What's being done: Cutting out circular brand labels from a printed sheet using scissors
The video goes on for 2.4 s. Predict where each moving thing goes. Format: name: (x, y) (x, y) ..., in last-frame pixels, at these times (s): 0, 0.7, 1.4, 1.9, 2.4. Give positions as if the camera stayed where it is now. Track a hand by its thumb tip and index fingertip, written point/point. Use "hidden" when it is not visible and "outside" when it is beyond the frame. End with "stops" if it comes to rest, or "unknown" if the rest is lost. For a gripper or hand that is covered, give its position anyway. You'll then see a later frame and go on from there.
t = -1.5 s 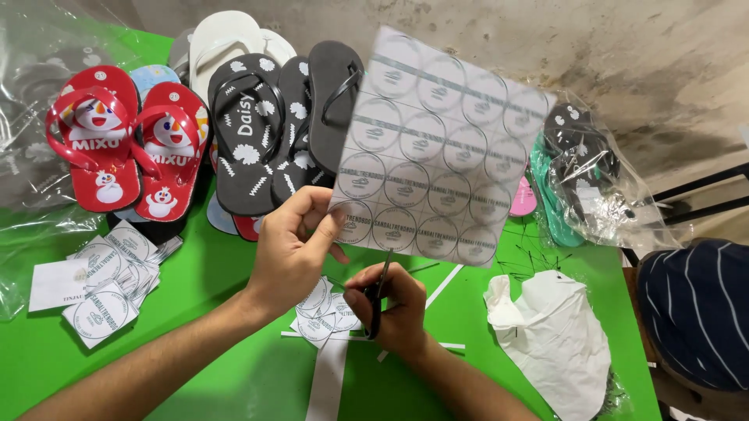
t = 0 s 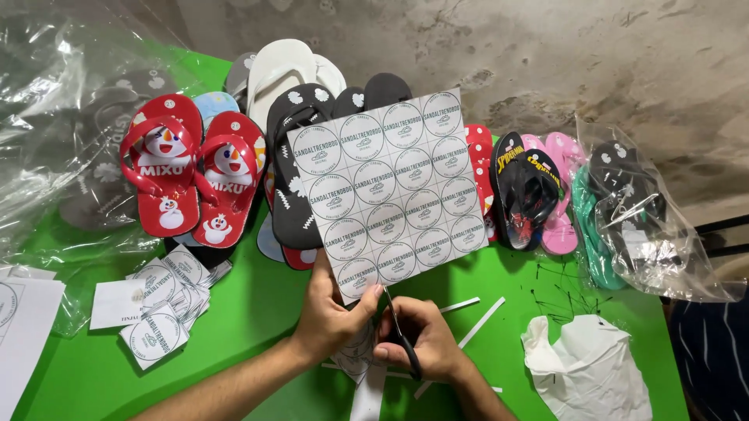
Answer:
printed sheet of circular labels: (389, 193) (400, 208) (389, 209) (398, 212) (398, 214)
left hand: (378, 285)/(356, 240) (380, 290)/(391, 286) (384, 302)/(385, 307) stops
right hand: (375, 352)/(387, 337) (382, 369)/(389, 354) (383, 357)/(393, 347) stops

